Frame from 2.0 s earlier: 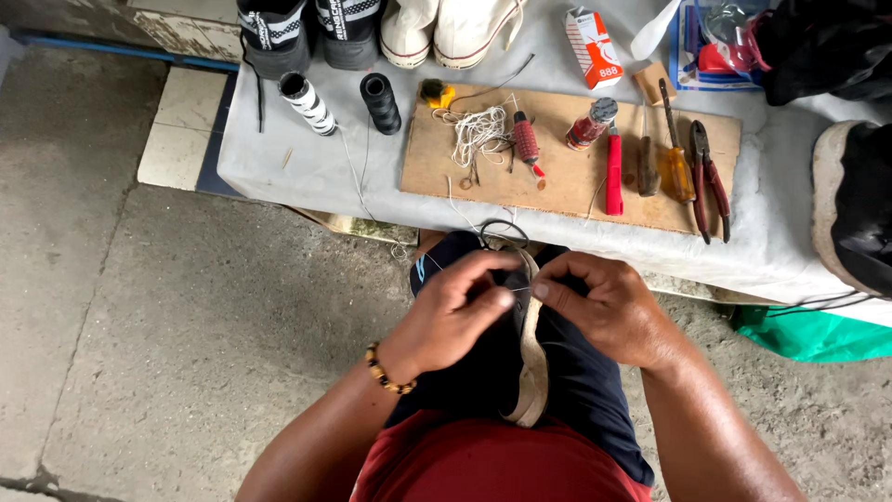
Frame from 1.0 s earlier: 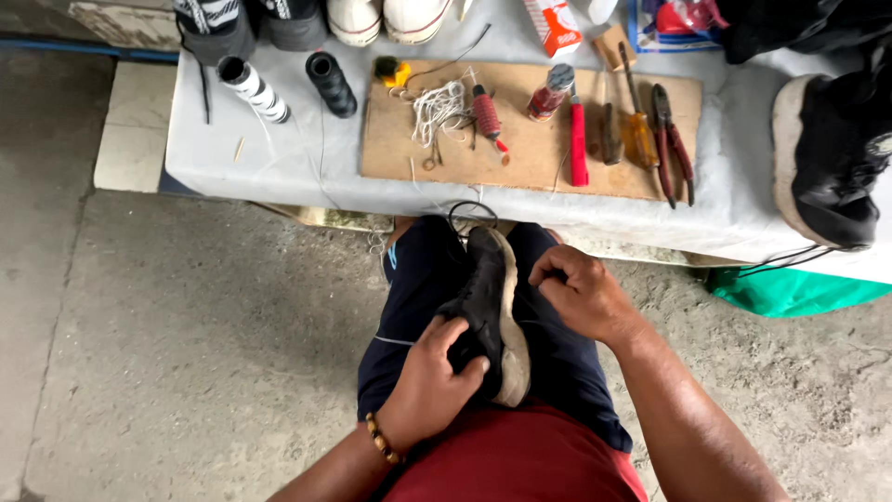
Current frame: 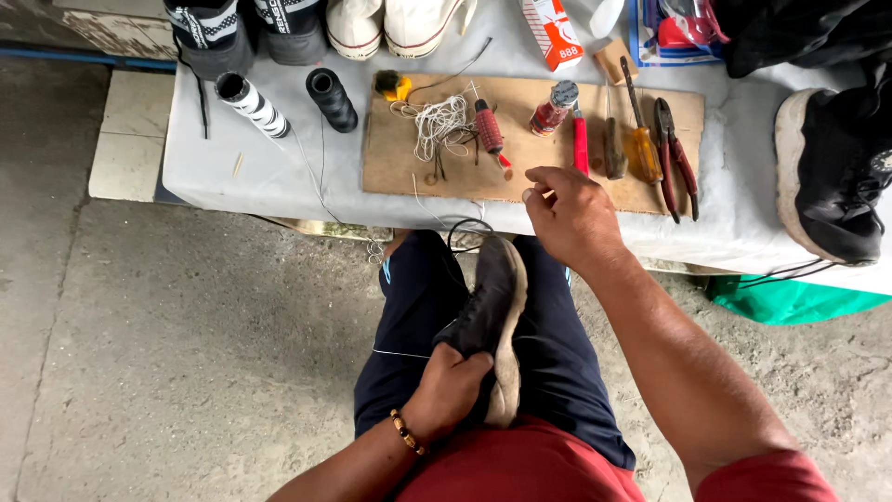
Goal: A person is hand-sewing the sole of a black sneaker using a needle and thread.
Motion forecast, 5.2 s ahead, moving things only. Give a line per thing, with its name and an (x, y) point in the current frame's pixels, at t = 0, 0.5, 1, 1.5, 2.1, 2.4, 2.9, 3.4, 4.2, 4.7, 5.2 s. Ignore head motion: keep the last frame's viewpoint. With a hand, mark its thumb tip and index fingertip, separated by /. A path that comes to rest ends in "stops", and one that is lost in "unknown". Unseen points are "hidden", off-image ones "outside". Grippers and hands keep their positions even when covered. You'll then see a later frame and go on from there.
red-handled stitching awl: (488, 127) (488, 127) (496, 142) (536, 313) (543, 340) (542, 341) (524, 328) hidden hidden (525, 316) (535, 319)
white sewing thread: (399, 353) (399, 353) (399, 353) (399, 353) (399, 353) (399, 353) (399, 353) (399, 353) (399, 353) (399, 353) (511, 342)
left hand: (487, 360)/(481, 376) (509, 341)/(506, 350) (507, 335)/(505, 336) (493, 338)/(498, 330) (499, 337)/(503, 335) (493, 345)/(496, 343) (494, 351)/(493, 359) (495, 344)/(494, 358) (495, 341)/(486, 358) (497, 358)/(472, 374) (499, 312)/(516, 348)
right hand: (533, 194)/(529, 176) (507, 168)/(506, 143) (498, 163)/(503, 111) (539, 320)/(528, 295) (536, 340)/(521, 314) (533, 344)/(519, 322) (521, 332)/(515, 330) (516, 323)/(513, 338) (505, 327)/(509, 329) (524, 329)/(518, 324) (515, 351)/(487, 335)

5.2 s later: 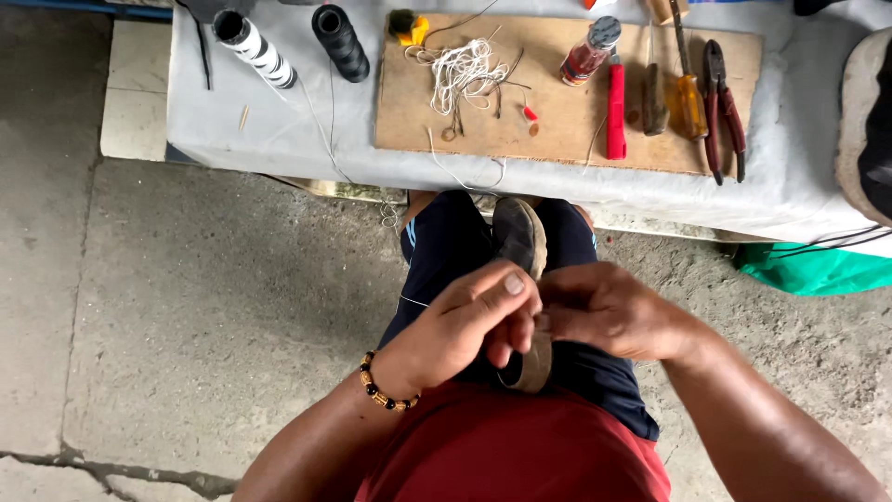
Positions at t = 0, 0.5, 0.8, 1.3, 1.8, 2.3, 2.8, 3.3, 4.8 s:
black sneaker with white sole: (520, 258) (520, 258) (520, 258) (520, 258) (520, 258) (513, 291) stops
red-handled stitching awl: (558, 286) (571, 291) (581, 295) (581, 295) hidden hidden hidden (583, 284) (571, 301)
white sewing thread: (532, 310) (520, 310) (528, 266) (533, 257) (502, 288) (507, 305) (509, 308) (512, 309) (550, 282)
left hand: (524, 280)/(540, 317) (519, 278)/(541, 245) (486, 286)/(491, 260) (470, 282)/(474, 271) (452, 304)/(466, 288) (494, 320)/(495, 348) (486, 325)/(487, 337) (484, 322)/(485, 329) (528, 344)/(504, 345)
right hand: (537, 320)/(509, 303) (518, 323)/(493, 292) (581, 266)/(563, 261) (604, 250)/(601, 249) (545, 274)/(546, 243) (534, 287)/(539, 274) (538, 291)/(539, 291) (539, 298)/(590, 281) (552, 303)/(550, 295)

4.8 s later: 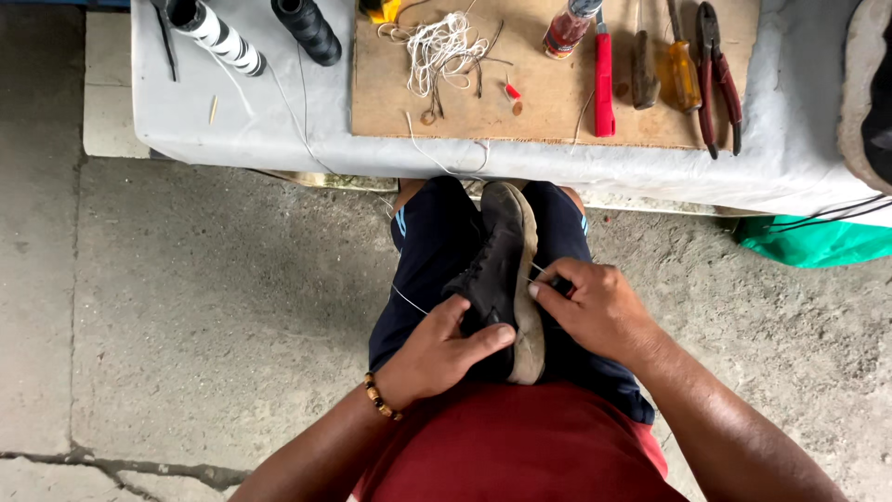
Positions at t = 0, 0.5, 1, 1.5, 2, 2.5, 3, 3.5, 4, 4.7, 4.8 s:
red-handled stitching awl: (560, 286) (656, 228) (681, 208) (549, 301) (549, 298) hidden hidden hidden hidden (540, 282) (538, 283)
white sewing thread: (538, 268) (568, 249) (565, 246) (562, 254) (562, 254) (562, 254) (562, 254) (562, 254) (562, 254) (432, 300) (438, 308)
left hand: (515, 333)/(491, 334) (490, 320)/(490, 326) (497, 314)/(466, 331) (505, 305)/(502, 306) (500, 305)/(502, 301) (500, 309)/(499, 315) (498, 300)/(500, 306) (494, 303)/(464, 315) (496, 304)/(462, 318) (403, 316)/(407, 307) (406, 331)/(414, 323)
right hand: (540, 290)/(539, 281) (637, 219)/(642, 182) (663, 192)/(665, 196) (538, 301)/(520, 277) (539, 297)/(522, 276) (541, 290)/(528, 283) (525, 282)/(522, 291) (522, 283)/(518, 293) (506, 284)/(518, 286) (533, 282)/(538, 278) (531, 282)/(539, 279)

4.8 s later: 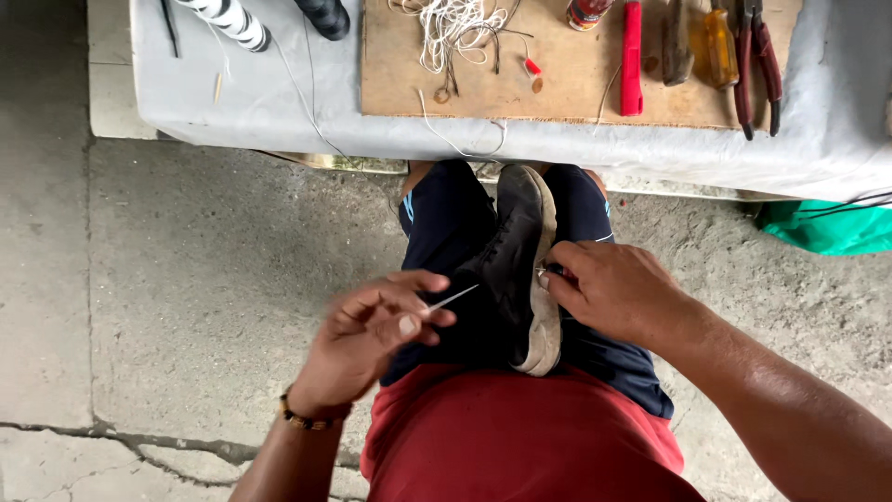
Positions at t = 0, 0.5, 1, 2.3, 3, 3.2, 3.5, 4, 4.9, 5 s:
red-handled stitching awl: (555, 271) (548, 274) (542, 278) (600, 300) (596, 276) (595, 269) (671, 311) (644, 293) (609, 271) (594, 280)
white sewing thread: (453, 297) (413, 296) (418, 292) (553, 264) (544, 260) (552, 265) (590, 257) (578, 256) (561, 256) (552, 260)
left hand: (419, 320)/(427, 312) (483, 305)/(496, 300) (493, 309)/(506, 271) (423, 321)/(447, 286) (452, 293)/(458, 246) (466, 294)/(479, 243) (474, 301)/(492, 268) (458, 286)/(483, 255) (459, 285)/(478, 244) (472, 286)/(479, 241)
right hand: (547, 270)/(555, 267) (542, 271)/(543, 264) (545, 279)/(546, 267) (587, 274)/(563, 276) (557, 262)/(552, 248) (572, 269)/(563, 262) (669, 281)/(638, 283) unknown

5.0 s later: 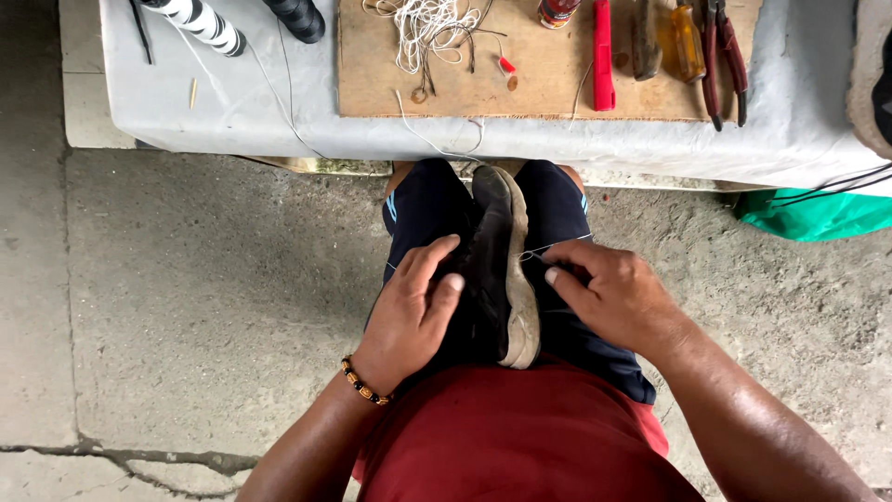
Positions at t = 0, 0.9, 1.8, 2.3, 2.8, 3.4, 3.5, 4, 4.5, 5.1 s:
red-handled stitching awl: (576, 272) hidden hidden hidden hidden hidden hidden hidden hidden (563, 313)
white sewing thread: (534, 254) (557, 253) (567, 244) (534, 252) (532, 260) (420, 275) (418, 272) (405, 270) (540, 258) (561, 255)
left hand: (455, 282)/(460, 237) (523, 307)/(497, 228) (524, 309)/(496, 234) (466, 300)/(438, 262) (445, 306)/(438, 295) (410, 279)/(380, 277) (397, 274)/(369, 277) (362, 273)/(339, 285) (462, 325)/(459, 303) (497, 357)/(486, 318)
right hand: (558, 275)/(549, 256) (600, 260)/(585, 261) (633, 224)/(639, 238) (552, 259)/(546, 225) (515, 277)/(541, 259) (493, 286)/(530, 277) (493, 287)/(531, 278) (499, 289)/(531, 280) (576, 276)/(547, 251) (532, 332)/(530, 291)

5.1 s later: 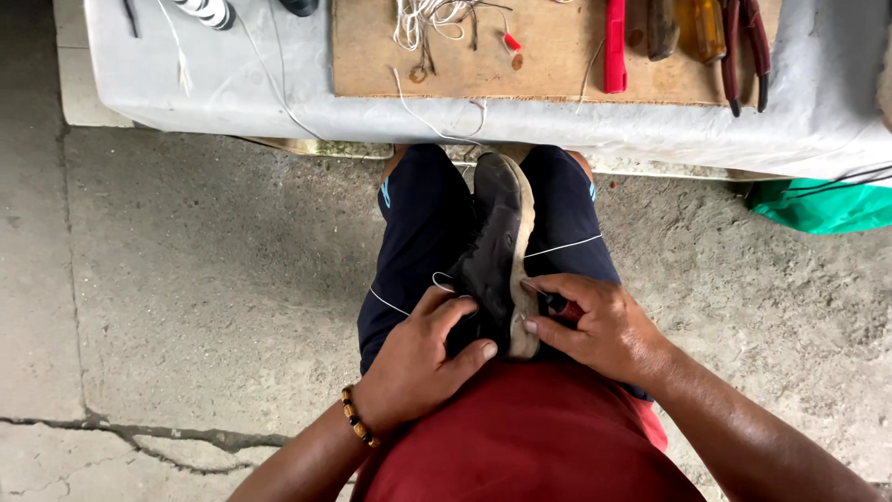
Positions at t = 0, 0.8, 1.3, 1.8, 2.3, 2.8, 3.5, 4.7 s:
red-handled stitching awl: (562, 307) (539, 267) (544, 275) (549, 284) (555, 293) (554, 289) hidden hidden
white sewing thread: (562, 247) (501, 309) (469, 267) (534, 260) (563, 247) stops
left hand: (492, 350)/(483, 310) (506, 384)/(512, 342) (496, 356)/(487, 324) (494, 309)/(483, 304) (491, 292)/(492, 297) (495, 286)/(500, 287) (479, 301)/(482, 305) (480, 296)/(481, 304)
right hand: (530, 325)/(528, 283) (511, 297)/(521, 253) (488, 264)/(501, 250) (547, 258)/(523, 249) (541, 293)/(523, 266) (540, 288)/(520, 261) (523, 284)/(535, 283) (510, 272)/(507, 268)

